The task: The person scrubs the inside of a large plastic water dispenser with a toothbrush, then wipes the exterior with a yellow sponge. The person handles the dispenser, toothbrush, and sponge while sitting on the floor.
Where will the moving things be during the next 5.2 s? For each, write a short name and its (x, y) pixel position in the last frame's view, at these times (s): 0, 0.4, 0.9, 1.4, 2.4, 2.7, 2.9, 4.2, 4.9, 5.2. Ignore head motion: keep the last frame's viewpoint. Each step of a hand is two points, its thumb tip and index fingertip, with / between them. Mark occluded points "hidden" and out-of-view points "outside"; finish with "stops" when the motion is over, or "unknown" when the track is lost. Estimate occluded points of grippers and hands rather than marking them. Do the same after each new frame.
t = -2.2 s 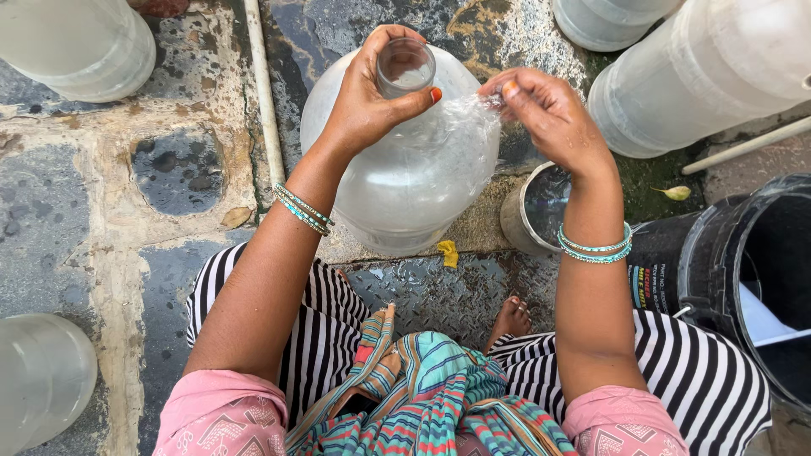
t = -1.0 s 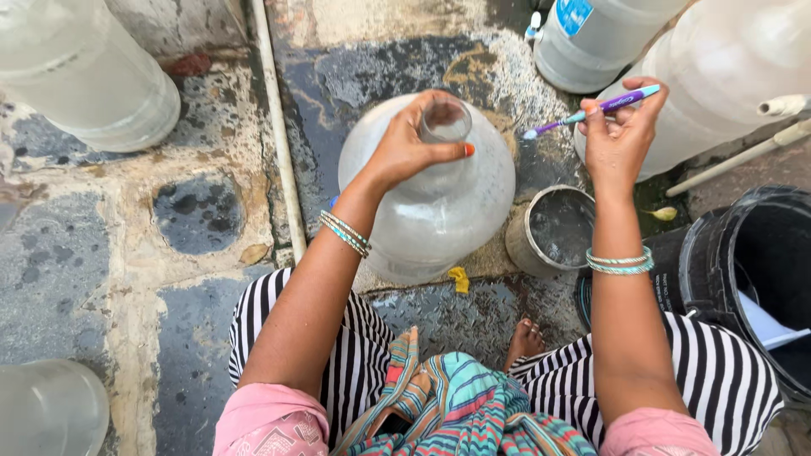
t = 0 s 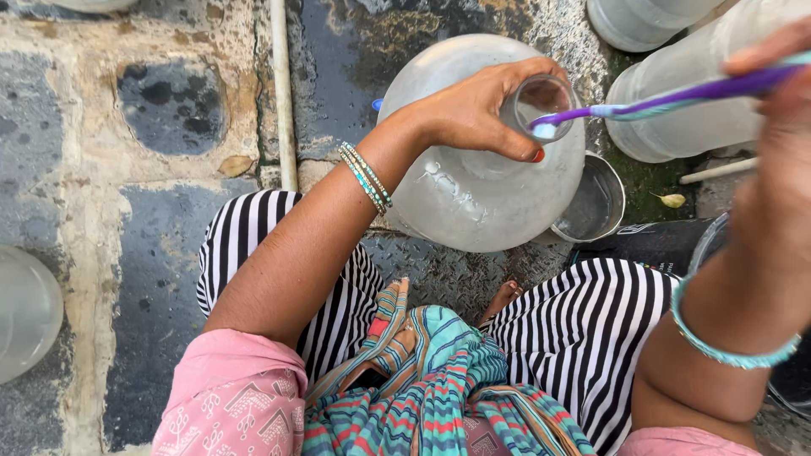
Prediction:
large translucent plastic water dispenser: (483, 142) (489, 140) (497, 137) (498, 140) (497, 138) (497, 140) (497, 141) (503, 139) (502, 137) (506, 149)
purple and teal toothbrush: (672, 101) (568, 91) (552, 101) (544, 103) (628, 76) (711, 94) (641, 84) (592, 92) (557, 85) (570, 113)
left hand: (532, 155)/(566, 92) (537, 159)/(576, 81) (542, 155)/(583, 75) (543, 152)/(579, 84) (536, 156)/(570, 93) (536, 155)/(570, 98) (538, 157)/(569, 101) (533, 157)/(565, 98) (559, 143)/(554, 65) (538, 180)/(581, 66)
right hand: (685, 76)/(663, 93) (608, 39)/(587, 65) (595, 25)/(576, 67) (571, 36)/(569, 73) (687, 13)/(635, 58) (802, 54)/(725, 66) (725, 21)/(664, 58) (610, 14)/(581, 70) (600, 24)/(577, 55) (600, 31)/(583, 75)

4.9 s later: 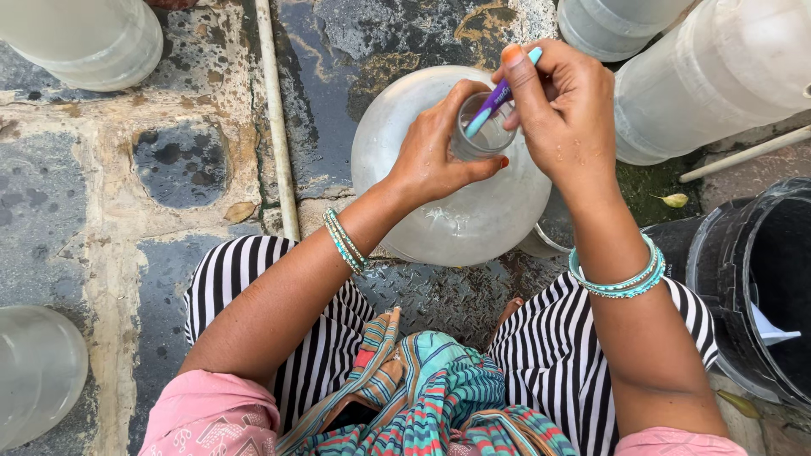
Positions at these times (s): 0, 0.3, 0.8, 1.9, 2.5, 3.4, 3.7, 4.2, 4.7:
purple and teal toothbrush: (484, 115) (500, 139) (491, 146) (505, 147) (495, 150) (502, 144) (544, 133) (584, 135) (565, 112)
left hand: (505, 166)/(489, 95) (491, 202)/(513, 94) (487, 201)/(514, 92) (463, 198)/(514, 128) (499, 188)/(501, 82) (468, 203)/(520, 114) (460, 195)/(510, 129) (464, 182)/(507, 120) (468, 201)/(494, 91)
right hand: (509, 58)/(501, 86) (509, 65)/(509, 103) (492, 84)/(502, 113) (523, 108)/(536, 127) (484, 81)/(504, 106) (531, 82)/(530, 112) (566, 84)/(559, 104) (586, 105)/(563, 122) (638, 64)/(600, 88)

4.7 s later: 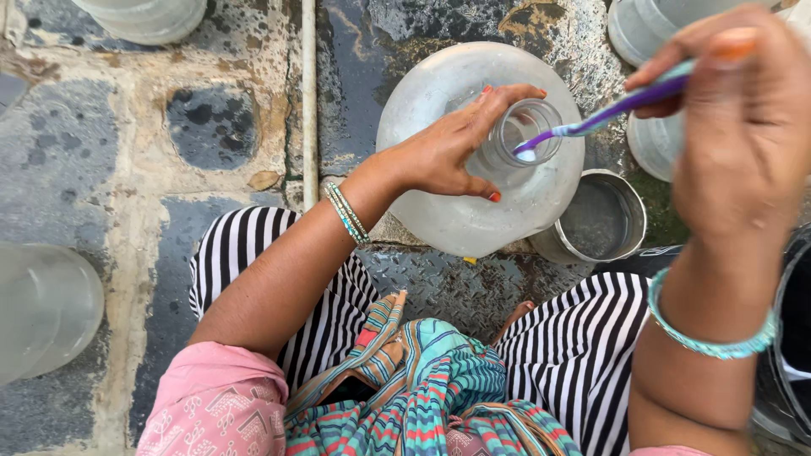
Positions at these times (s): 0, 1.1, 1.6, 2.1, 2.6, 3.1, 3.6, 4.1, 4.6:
large translucent plastic water dispenser: (480, 149) (475, 155) (476, 157) (473, 152) (481, 151) (463, 155) stops
purple and teal toothbrush: (611, 113) (565, 140) (524, 148) (530, 147) (594, 165) (530, 133) (522, 156) (535, 144) (528, 145)
left hand: (494, 199)/(534, 87) (482, 187)/(530, 110) (500, 196)/(539, 101) (490, 197)/(541, 127) (493, 198)/(544, 131) (506, 197)/(542, 109) (498, 208)/(538, 151) (487, 195)/(540, 131) (487, 194)/(537, 123)
right hand: (699, 66)/(651, 91) (610, 99)/(596, 132) (522, 102)/(536, 132) (552, 115)/(563, 141) (596, 144)/(592, 159) (566, 87)/(551, 111) (523, 111)/(545, 128) (581, 73)/(575, 115) (550, 82)/(555, 122)

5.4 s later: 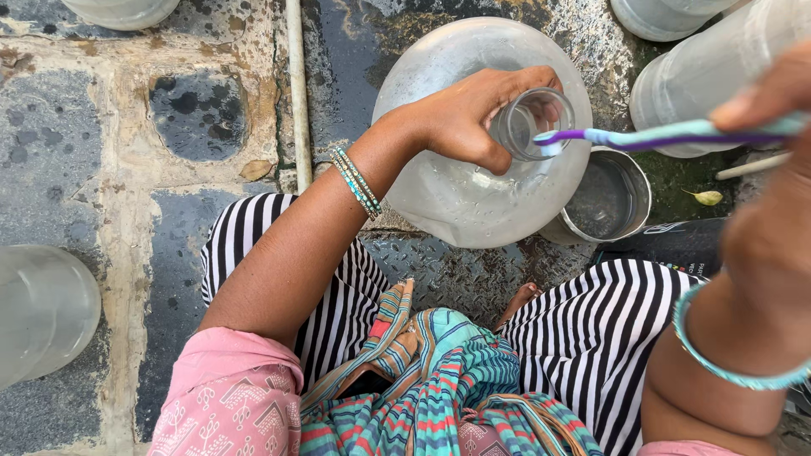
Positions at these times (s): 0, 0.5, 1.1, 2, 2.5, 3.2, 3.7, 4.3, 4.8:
large translucent plastic water dispenser: (483, 132) (483, 132) (485, 136) (491, 138) (493, 145) (494, 140) (503, 139) (501, 136) (508, 141)
purple and teal toothbrush: (659, 136) (549, 123) (546, 134) (551, 120) (541, 142) (570, 125) (661, 154) (670, 165) (713, 172)
left hand: (498, 165)/(554, 93) (505, 170)/(544, 108) (523, 180)/(573, 82) (504, 186)/(569, 92) (509, 194)/(561, 122) (500, 181)/(578, 118) (491, 179)/(569, 135) (482, 175)/(560, 128) (484, 185)/(565, 142)
right hand: (631, 75)/(615, 123) (563, 63)/(566, 105) (539, 94)/(563, 107) (581, 49)/(567, 92) (543, 80)/(558, 104) (610, 68)/(602, 103) (692, 116)/(669, 142) (668, 147)/(660, 168) (707, 114)/(668, 138)

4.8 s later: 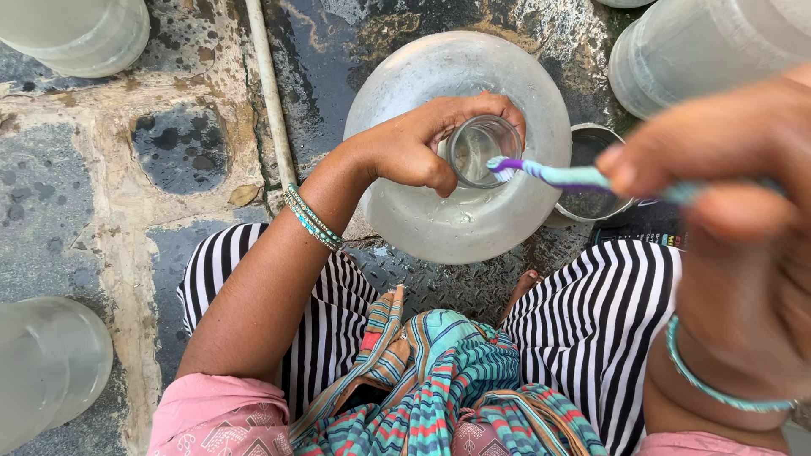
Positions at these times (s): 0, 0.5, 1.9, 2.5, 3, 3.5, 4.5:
purple and teal toothbrush: (608, 180) (499, 152) (488, 169) (597, 169) (582, 143) (587, 157) (597, 189)
left hand: (441, 193)/(514, 141) (443, 185)/(521, 117) (485, 218)/(521, 155) (475, 181)/(517, 120) (468, 181)/(522, 112) (464, 183)/(523, 121) (455, 190)/(514, 138)
right hand: (580, 128)/(573, 144) (505, 102)/(526, 119) (484, 134)/(495, 141) (585, 145)/(570, 158) (622, 97)/(599, 126) unknown

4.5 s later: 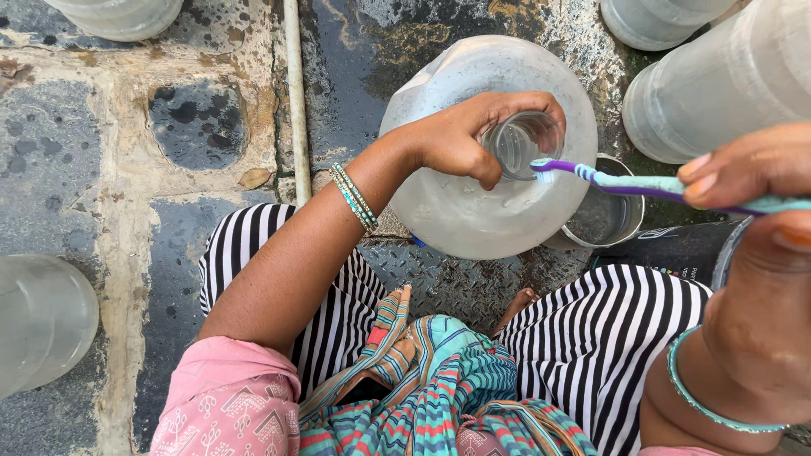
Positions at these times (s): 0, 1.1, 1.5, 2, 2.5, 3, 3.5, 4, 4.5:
purple and teal toothbrush: (659, 187) (538, 134) (532, 138) (525, 154) (535, 132) (580, 134) (627, 161) (628, 183) (533, 138)
left hand: (487, 185)/(552, 140) (527, 186)/(553, 101) (520, 188)/(553, 100) (497, 190)/(550, 134) (497, 181)/(566, 100) (492, 172)/(557, 117) (486, 183)/(552, 136) (476, 187)/(549, 140) (495, 180)/(551, 137)
right hand: (667, 124)/(639, 152) (540, 101)/(549, 126) (550, 84)/(542, 105) (531, 138)/(535, 133) (572, 63)/(552, 102) (645, 105)/(617, 125) (604, 130)/(595, 150) (655, 135)/(634, 157) (547, 109)/(560, 118)

